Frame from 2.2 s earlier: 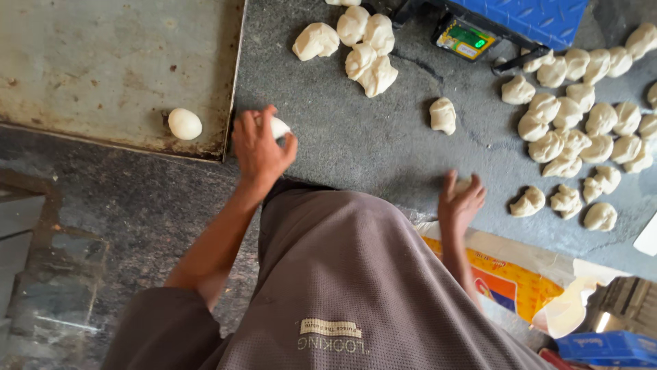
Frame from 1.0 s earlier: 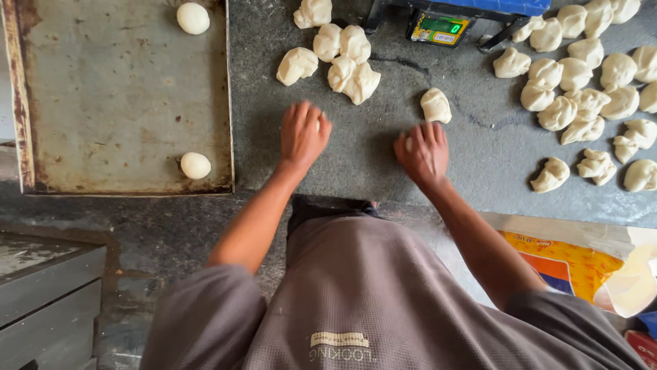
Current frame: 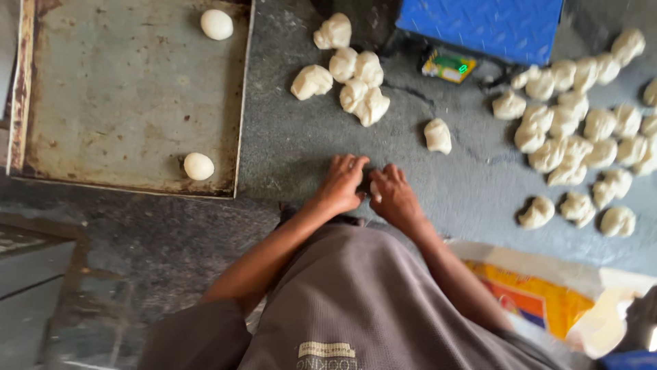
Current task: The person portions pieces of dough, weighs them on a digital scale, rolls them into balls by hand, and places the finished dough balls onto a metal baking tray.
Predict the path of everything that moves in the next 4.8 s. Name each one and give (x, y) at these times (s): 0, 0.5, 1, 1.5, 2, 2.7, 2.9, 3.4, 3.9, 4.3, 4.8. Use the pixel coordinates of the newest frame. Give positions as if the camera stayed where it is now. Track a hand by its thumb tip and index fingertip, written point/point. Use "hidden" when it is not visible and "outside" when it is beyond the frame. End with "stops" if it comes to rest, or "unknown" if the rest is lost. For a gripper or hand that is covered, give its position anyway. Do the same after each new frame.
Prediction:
smooth white dough ball: hidden (205, 116) (196, 119) (215, 164) stops
smooth white dough ball: (357, 141) (320, 115) (184, 84) (211, 84) (198, 114) stops
white dough portion: (437, 136) (437, 136) (437, 136) (437, 136) (437, 136) (437, 136) (437, 136) (437, 136) (437, 136) (462, 192) (436, 193)
lumpy white dough piece: (530, 137) (530, 137) (530, 137) (530, 137) (530, 137) (530, 137) (530, 137) (530, 137) (530, 137) (530, 137) (531, 173)
left hand: (359, 192)/(362, 159) (231, 119)/(192, 91) (210, 127)/(188, 106) (198, 85)/(188, 55) (274, 104)/(271, 83) (348, 139)/(343, 122) (450, 221)/(452, 204) (460, 214)/(455, 201) (490, 213)/(489, 200) (479, 206)/(485, 181) (447, 203)/(444, 186)
right hand: (376, 197)/(375, 171) (320, 124)/(318, 91) (192, 98)/(181, 39) (307, 133)/(313, 98) (318, 138)/(322, 106) (548, 234)/(579, 239) (591, 222)/(615, 219) unknown

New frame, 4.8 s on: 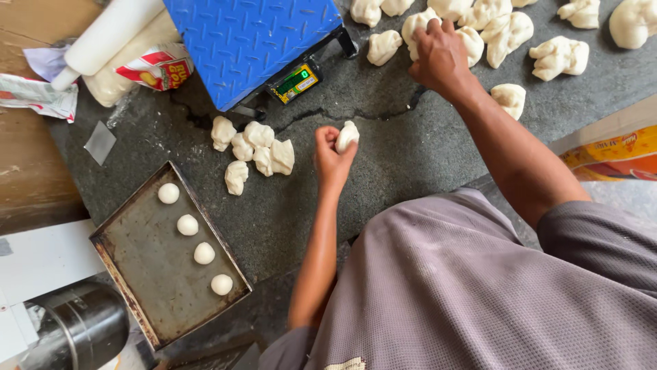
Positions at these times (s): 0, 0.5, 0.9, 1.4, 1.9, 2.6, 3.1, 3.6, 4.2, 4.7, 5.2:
white dough portion: (347, 137) (336, 193) (293, 172) (254, 209) (250, 209) (255, 207) (259, 196) (275, 144) (265, 187) (302, 156) (327, 181)
white dough portion: (281, 156) (281, 156) (281, 156) (281, 156) (272, 142) (275, 167) (268, 163) (280, 149) (420, 142) (319, 191) (311, 167)
lumpy white dough piece: (421, 36) (338, 118) stops
left hand: (350, 140)/(333, 131) (329, 145)/(322, 137) (293, 176)/(280, 165) (254, 212)/(237, 209) (248, 211)/(234, 210) (256, 212)/(242, 208) (257, 197)/(246, 198) (257, 132)/(265, 129) (247, 179)/(256, 175) (275, 148)/(288, 137) (311, 167)/(319, 160)
right hand: (419, 67)/(419, 39) (333, 178)/(320, 166) (314, 143)/(319, 103) (281, 145)/(275, 133) (273, 156)/(262, 134) (267, 174)/(269, 153) (268, 156)/(258, 121) (289, 157)/(279, 141) (427, 135)/(418, 128) (327, 184)/(334, 189) (355, 130)/(335, 162)

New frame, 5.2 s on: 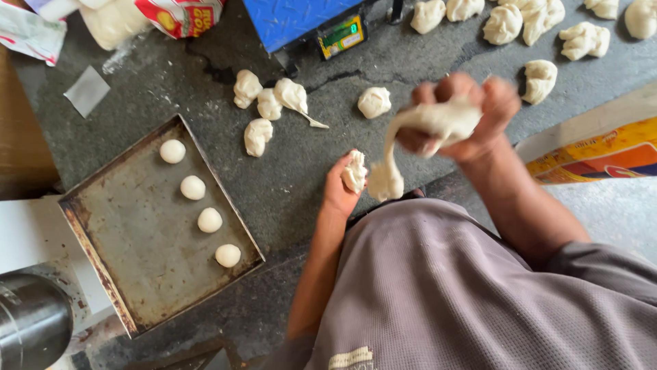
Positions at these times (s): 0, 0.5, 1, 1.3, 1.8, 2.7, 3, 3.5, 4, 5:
white dough portion: (354, 172) (302, 146) (354, 157) (347, 157) (263, 217) (274, 182) (278, 196) (294, 198) (299, 201) (311, 207)
white dough portion: (441, 121) (388, 114) (386, 144) (468, 87) (449, 148) hidden hidden hidden hidden (397, 173)
small dough scrap: (384, 181) (348, 172) (323, 166) stops
left hand: (346, 154)/(352, 149) (280, 137)/(291, 123) (339, 143)/(345, 137) (332, 144)/(340, 139) (273, 200)/(264, 201) (269, 169)/(257, 166) (287, 187)/(275, 189) (291, 191)/(282, 187) (281, 173)/(278, 176) (311, 182)/(306, 186)
right hand: (487, 88)/(458, 121) (409, 88)/(396, 113) (395, 121)/(380, 124) (529, 61)/(465, 85) (444, 144)/(453, 145) (389, 127)/(394, 116) (397, 157)/(404, 147) (385, 151)/(389, 141) (377, 149)/(381, 145) (378, 160)/(381, 158)

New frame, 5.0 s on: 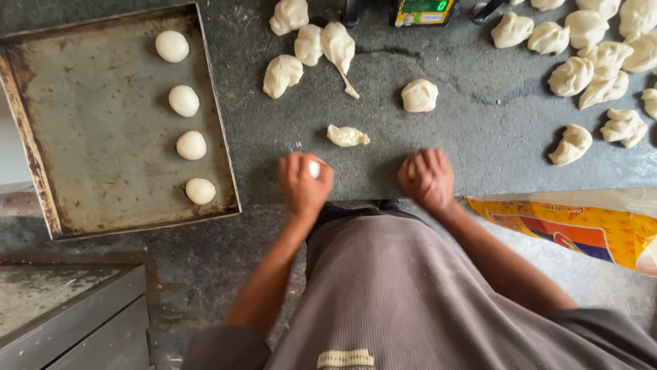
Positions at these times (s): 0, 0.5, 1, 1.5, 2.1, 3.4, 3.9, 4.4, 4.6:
white dough portion: (312, 170) (332, 151) (431, 162) (431, 162) (421, 159) (253, 155) (302, 163) (321, 162) (326, 162)
white dough portion: (413, 170) (411, 152) (452, 136) (449, 144) (453, 151) hidden (434, 156) (421, 156) (417, 156)
left hand: (323, 145)/(316, 147) (343, 158)/(324, 136) (441, 157)/(443, 118) (457, 136)/(456, 111) (417, 173)/(424, 156) (276, 144)/(269, 144) (313, 144)/(305, 142) (347, 149)/(343, 151) (344, 147)/(338, 149)
right hand: (397, 148)/(402, 148) (412, 128)/(429, 100) (445, 136)/(443, 121) (466, 127)/(452, 123) (453, 153)/(457, 134) (455, 140)/(464, 135) (421, 143)/(433, 137) (397, 154)/(401, 151) (395, 147)/(401, 146)

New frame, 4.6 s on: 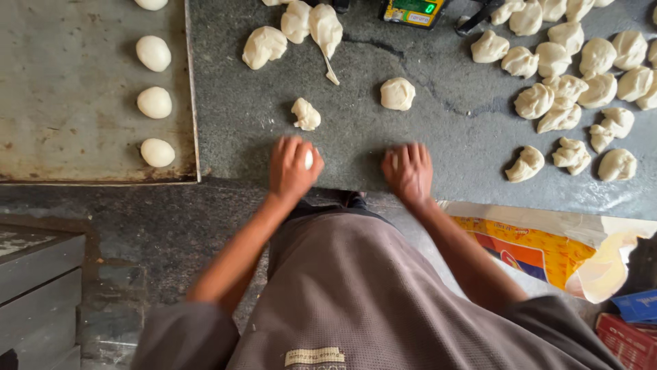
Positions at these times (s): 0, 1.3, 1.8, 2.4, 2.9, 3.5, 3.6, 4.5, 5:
white dough portion: (306, 158) (334, 149) (348, 131) (250, 148) (253, 164) (243, 157) (248, 156) (290, 153) (312, 158)
white dough portion: (395, 161) outside outside outside (443, 156) (418, 121) (413, 115) (389, 143) (377, 149)
left hand: (325, 146)/(318, 147) (349, 165)/(343, 126) (362, 140)/(355, 99) (265, 140)/(245, 119) (284, 155)/(265, 155) (278, 134)/(273, 127) (260, 124)/(256, 119) (310, 141)/(305, 144) (333, 165)/(314, 138)
right hand: (375, 151)/(381, 150) (432, 82)/(448, 74) (440, 94)/(446, 90) outside (427, 141)/(440, 134) (395, 132)/(401, 125) (403, 120)/(409, 118) (370, 138)/(375, 137) (367, 160)/(367, 131)

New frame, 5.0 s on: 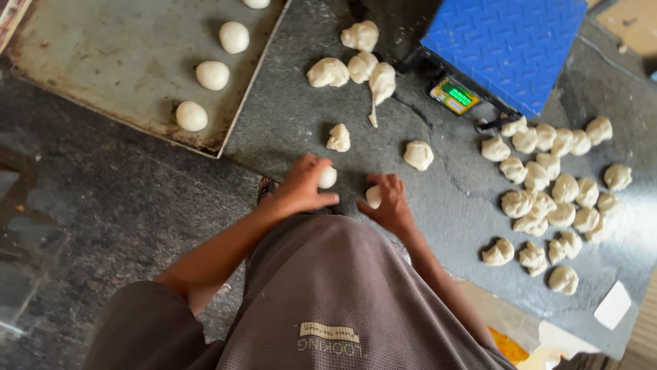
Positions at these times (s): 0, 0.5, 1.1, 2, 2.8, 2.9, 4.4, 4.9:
white dough portion: (325, 177) (212, 105) (126, 97) (158, 61) (158, 61) hidden hidden hidden
white dough portion: (375, 196) (356, 158) (145, 15) (174, 21) hidden hidden hidden hidden
lumpy white dough piece: (418, 155) (418, 155) (418, 155) (418, 155) (418, 155) (418, 155) (418, 155) (434, 186)
left hand: (334, 192)/(329, 163) (235, 120)/(210, 89) (168, 117)/(113, 58) (168, 23)/outside (331, 148)/(331, 108) (328, 146)/(326, 106) (410, 211)/(416, 191) (455, 201)/(447, 185)
right hand: (364, 201)/(373, 178) (347, 160)/(357, 133) (152, 16)/outside (405, 163)/(435, 150) (393, 213)/(420, 193) (400, 220)/(428, 201) unknown

